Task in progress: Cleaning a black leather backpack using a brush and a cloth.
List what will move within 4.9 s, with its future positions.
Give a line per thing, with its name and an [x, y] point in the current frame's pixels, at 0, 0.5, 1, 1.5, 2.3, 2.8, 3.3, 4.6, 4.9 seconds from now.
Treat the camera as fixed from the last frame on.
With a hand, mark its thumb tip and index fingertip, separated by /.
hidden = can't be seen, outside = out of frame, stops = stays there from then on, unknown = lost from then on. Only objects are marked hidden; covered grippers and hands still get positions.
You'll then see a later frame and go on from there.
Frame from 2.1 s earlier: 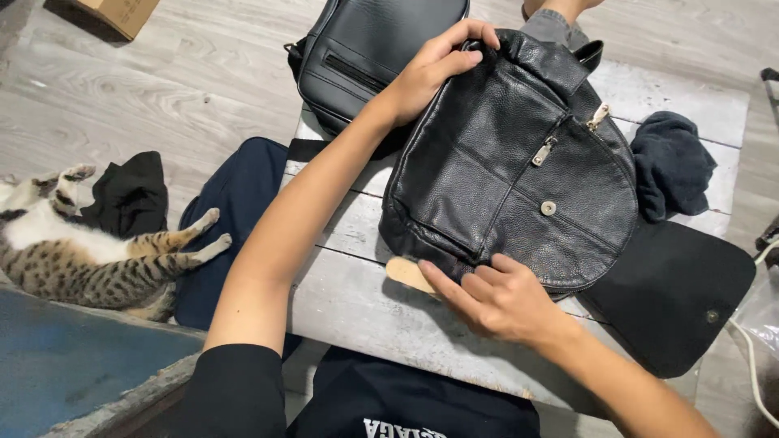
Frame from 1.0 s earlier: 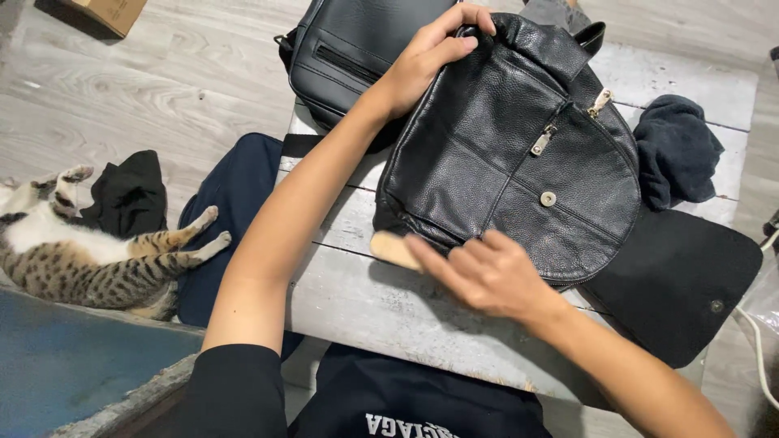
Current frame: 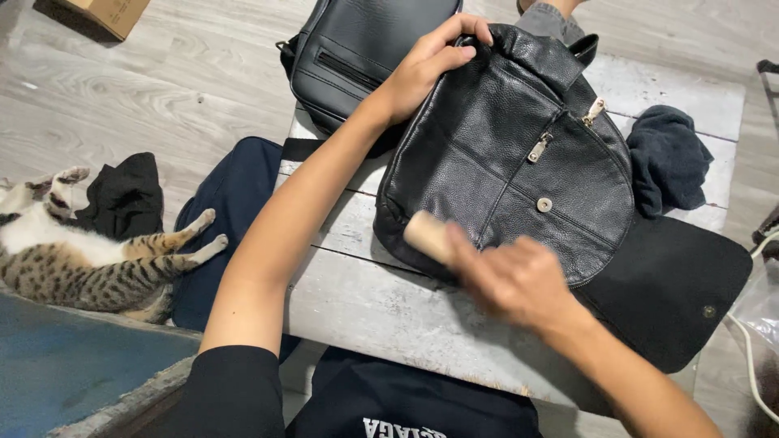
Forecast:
wooden cleaning brush: [453, 253] [479, 248] [472, 259] [444, 293] [469, 261] [464, 259] [446, 280] [469, 247] [491, 232]
right hand: [461, 255]/[453, 225] [488, 252]/[487, 219] [483, 261]/[475, 230] [454, 294]/[441, 270] [488, 258]/[475, 234] [472, 262]/[469, 242] [453, 290]/[446, 261] [476, 255]/[475, 227] [497, 239]/[500, 209]

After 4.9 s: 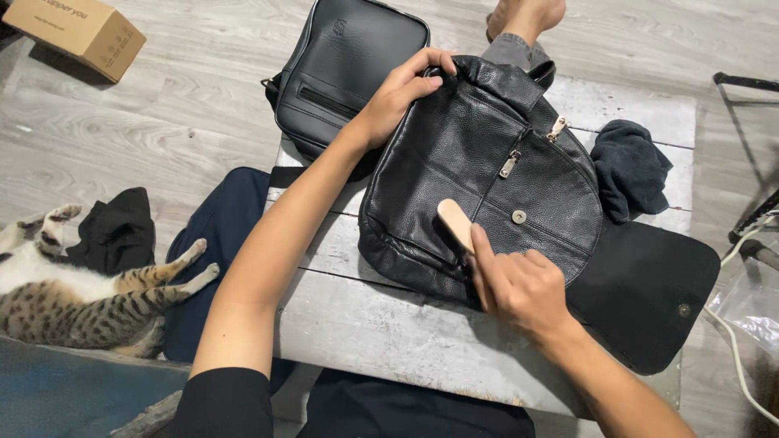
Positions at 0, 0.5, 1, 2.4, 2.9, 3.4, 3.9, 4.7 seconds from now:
wooden cleaning brush: [471, 243] [425, 291] [418, 302] [493, 322] [466, 324] [466, 331] stops
dark blue cloth: [631, 169] [631, 169] [631, 169] [631, 169] [631, 169] [622, 160] [421, 227] [397, 248]
right hand: [479, 250]/[479, 221] [435, 299]/[428, 270] [439, 308]/[417, 281] [517, 334]/[497, 314] [484, 339]/[471, 311] [622, 169]/[636, 129] [427, 251]/[426, 210] [387, 265]/[372, 252]

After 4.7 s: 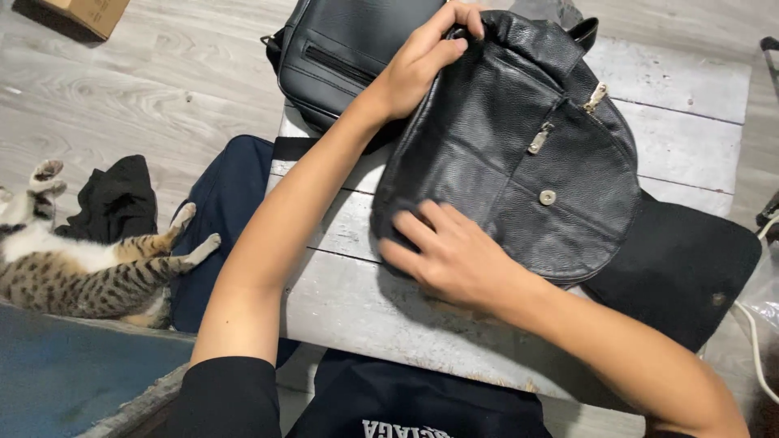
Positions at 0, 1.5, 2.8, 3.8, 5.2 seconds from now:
black leather backpack: [510, 155] [523, 154] [519, 159] [519, 164] [514, 173]
dark blue cloth: [411, 234] [480, 235] [432, 169] [485, 88] [352, 208]
left hand: [456, 46]/[477, 37] [451, 52]/[473, 36] [446, 25]/[493, 12] [458, 45]/[489, 27] [375, 224]/[358, 181]
right hand: [400, 251]/[384, 237] [488, 247]/[460, 219] [430, 180]/[422, 147] [488, 102]/[481, 78] [487, 344]/[499, 320]

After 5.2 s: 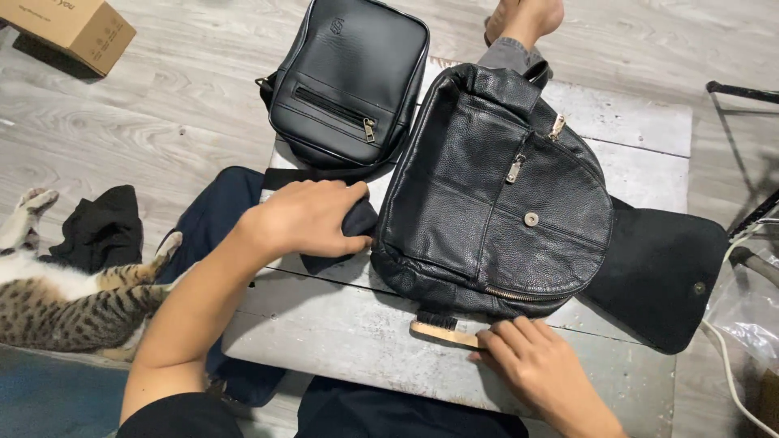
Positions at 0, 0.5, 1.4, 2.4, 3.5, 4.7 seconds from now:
black leather backpack: [494, 191] [494, 191] [494, 191] [494, 191] [503, 214] [503, 215]
wooden cleaning brush: [461, 337] [597, 153] [552, 46] [544, 48] [472, 131] [473, 147]
left hand: [364, 242]/[348, 202] [416, 199]/[414, 190] [535, 409]/[583, 416] [543, 338]/[566, 332] [421, 128]/[442, 99] [430, 131]/[438, 96]
right hand: [474, 357]/[484, 333] [622, 170]/[613, 179] [561, 50]/[547, 72] [553, 57]/[544, 85] [467, 141]/[482, 108] [481, 162]/[480, 124]

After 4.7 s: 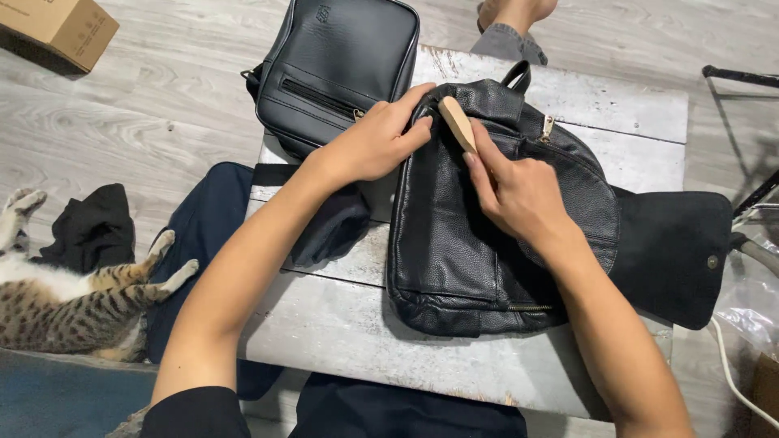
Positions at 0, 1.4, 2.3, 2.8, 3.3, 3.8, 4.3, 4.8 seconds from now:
wooden cleaning brush: [469, 141] [478, 120] [491, 113] [515, 112] [487, 137] [478, 138] [493, 137] [448, 143]
left hand: [425, 125]/[432, 89] [427, 122]/[431, 125] [424, 120]/[428, 123] [422, 120]/[425, 128] [428, 123]/[432, 125] [427, 123]/[431, 125] [420, 126]/[425, 134] [416, 132]/[426, 134]
right hand: [477, 156]/[475, 117] [477, 127]/[490, 85] [494, 111]/[503, 89] [515, 117]/[533, 93] [485, 155]/[491, 123] [470, 156]/[481, 125] [486, 150]/[500, 116] [444, 162]/[445, 122]

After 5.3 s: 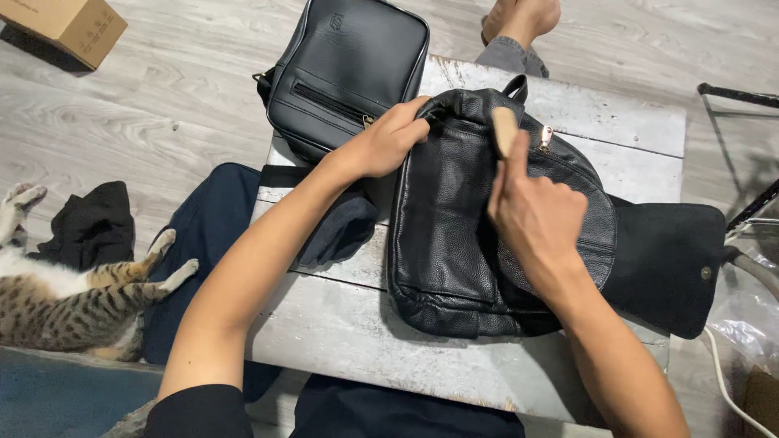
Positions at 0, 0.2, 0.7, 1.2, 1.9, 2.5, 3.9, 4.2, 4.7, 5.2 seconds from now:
wooden cleaning brush: [509, 155] [508, 159] [484, 171] [483, 194] [480, 242] [478, 261] [484, 263] [489, 272] [472, 289] [495, 276]
right hand: [505, 167]/[524, 133] [496, 173]/[521, 141] [484, 191]/[495, 148] [491, 216]/[486, 176] [494, 249]/[474, 221] [493, 271]/[471, 247] [496, 276]/[473, 254] [505, 287]/[485, 262] [485, 302]/[466, 275] [512, 290]/[486, 269]

